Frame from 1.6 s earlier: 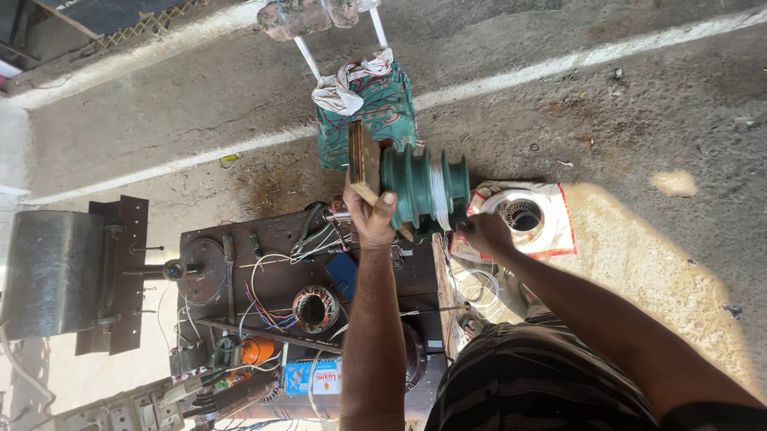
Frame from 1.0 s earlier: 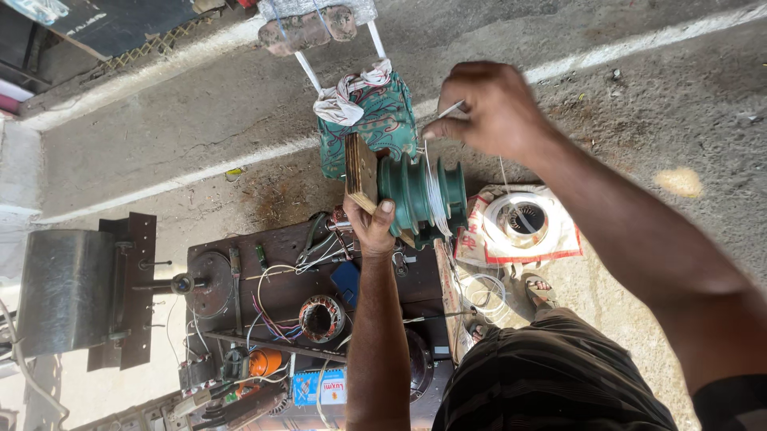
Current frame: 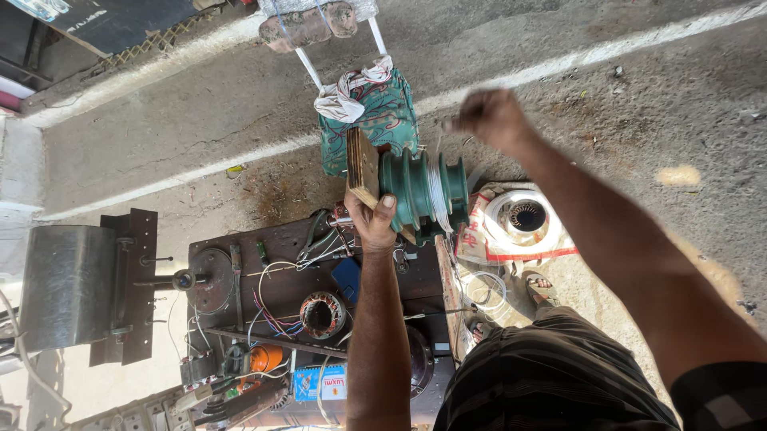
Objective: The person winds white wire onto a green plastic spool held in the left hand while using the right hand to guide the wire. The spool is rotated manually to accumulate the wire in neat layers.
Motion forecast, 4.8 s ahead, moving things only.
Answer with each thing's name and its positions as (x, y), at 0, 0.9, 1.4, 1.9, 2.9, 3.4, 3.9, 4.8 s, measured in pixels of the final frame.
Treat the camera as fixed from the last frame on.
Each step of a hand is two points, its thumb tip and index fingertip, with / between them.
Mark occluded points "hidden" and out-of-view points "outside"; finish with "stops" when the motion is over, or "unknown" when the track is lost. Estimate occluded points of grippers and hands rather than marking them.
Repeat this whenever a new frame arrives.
right hand: (448, 135)/(469, 137) (447, 152)/(456, 154) (461, 261)/(466, 257) (456, 204)/(464, 212) (459, 206)/(464, 214) (446, 185)/(457, 172) (468, 242)/(476, 245) (460, 242)/(456, 242)

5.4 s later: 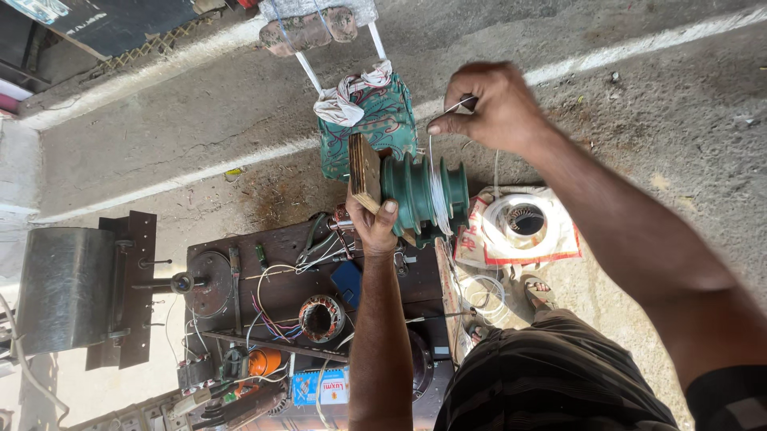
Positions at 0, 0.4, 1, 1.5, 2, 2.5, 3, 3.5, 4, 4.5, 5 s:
white wire: (439, 199) (437, 202) (438, 205) (440, 214) (433, 207) (442, 201) (443, 198) (447, 201) (444, 199) (439, 191) (444, 200)
left hand: (392, 204)/(369, 166) (389, 204)/(368, 166) (394, 201)/(374, 156) (395, 197)/(377, 154) (384, 203)/(367, 183) (391, 192)/(378, 161) (394, 190)/(380, 154) (399, 193)/(383, 153) (395, 194)/(377, 152) stops
right hand: (433, 129)/(457, 124) (459, 236)/(466, 246) (453, 218)/(457, 211) (417, 193)/(437, 171) (444, 198)/(446, 195) (446, 281)/(448, 276) (436, 136)/(450, 145) (451, 284)/(455, 280) (457, 176)/(460, 174) (443, 230)/(455, 227) (454, 243)/(457, 246)

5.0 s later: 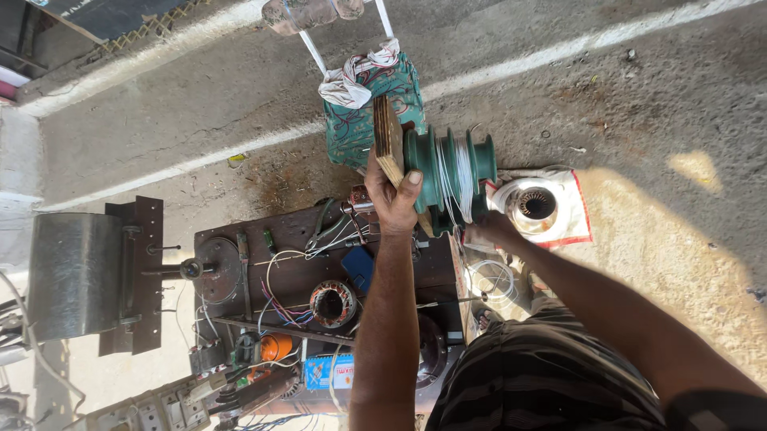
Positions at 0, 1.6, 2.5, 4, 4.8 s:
right hand: (466, 227)/(469, 230) (467, 215)/(466, 218) (469, 221)/(471, 223) (468, 254)/(470, 252) (473, 153)/(465, 164)

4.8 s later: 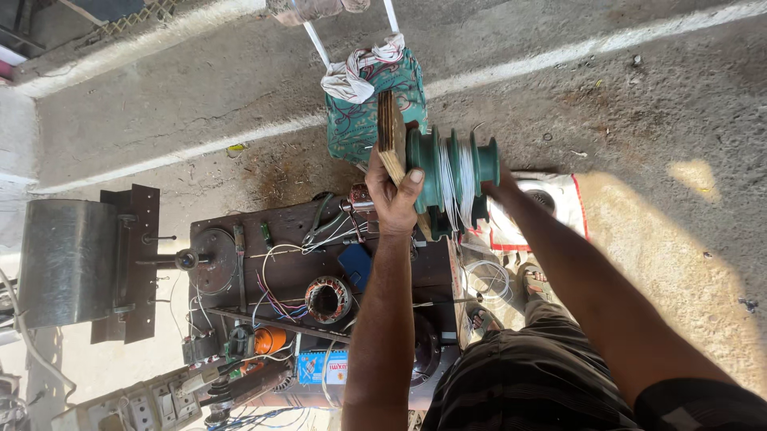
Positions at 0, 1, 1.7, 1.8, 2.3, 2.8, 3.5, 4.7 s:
right hand: (476, 151)/(467, 162) (475, 157)/(465, 163) (453, 113)/(473, 116) (461, 153)/(471, 161) (474, 224)/(481, 227) (475, 191)/(471, 194) (457, 124)/(465, 122) (467, 223)/(467, 227)

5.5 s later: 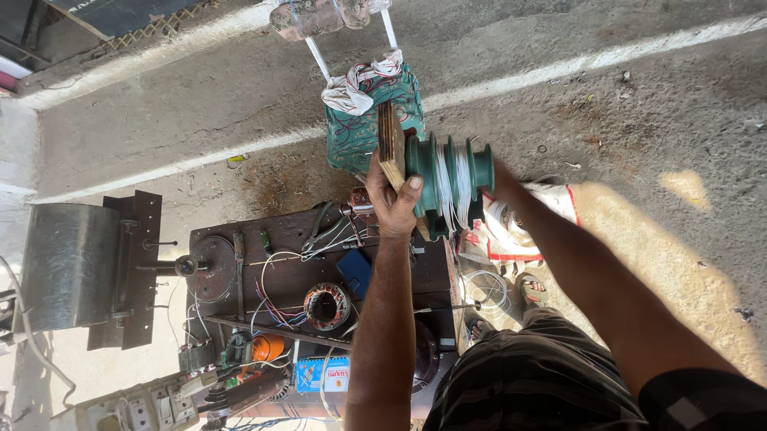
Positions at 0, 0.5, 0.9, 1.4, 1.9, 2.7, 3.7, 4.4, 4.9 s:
right hand: (463, 177)/(464, 175) (472, 211)/(478, 211) (464, 183)/(460, 176) (463, 199)/(480, 195) (472, 225)/(474, 228) (468, 202)/(471, 206) (471, 228)/(474, 228) (467, 131)/(473, 135) (465, 261)/(475, 259)

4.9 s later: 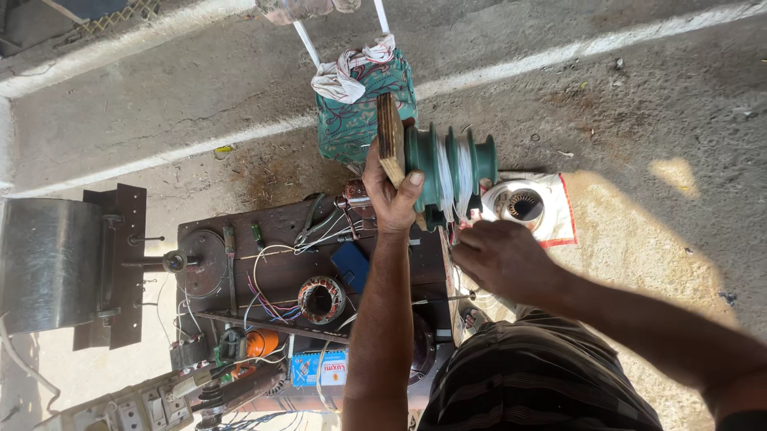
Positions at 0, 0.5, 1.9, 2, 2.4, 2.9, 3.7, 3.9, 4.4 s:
right hand: (458, 255)/(468, 253) (459, 163)/(455, 168) (468, 194)/(481, 199) (459, 122)/(481, 120) (461, 228)/(464, 229) (450, 103)/(474, 98) (455, 164)/(469, 157) (459, 115)/(460, 121) (462, 246)/(474, 244)

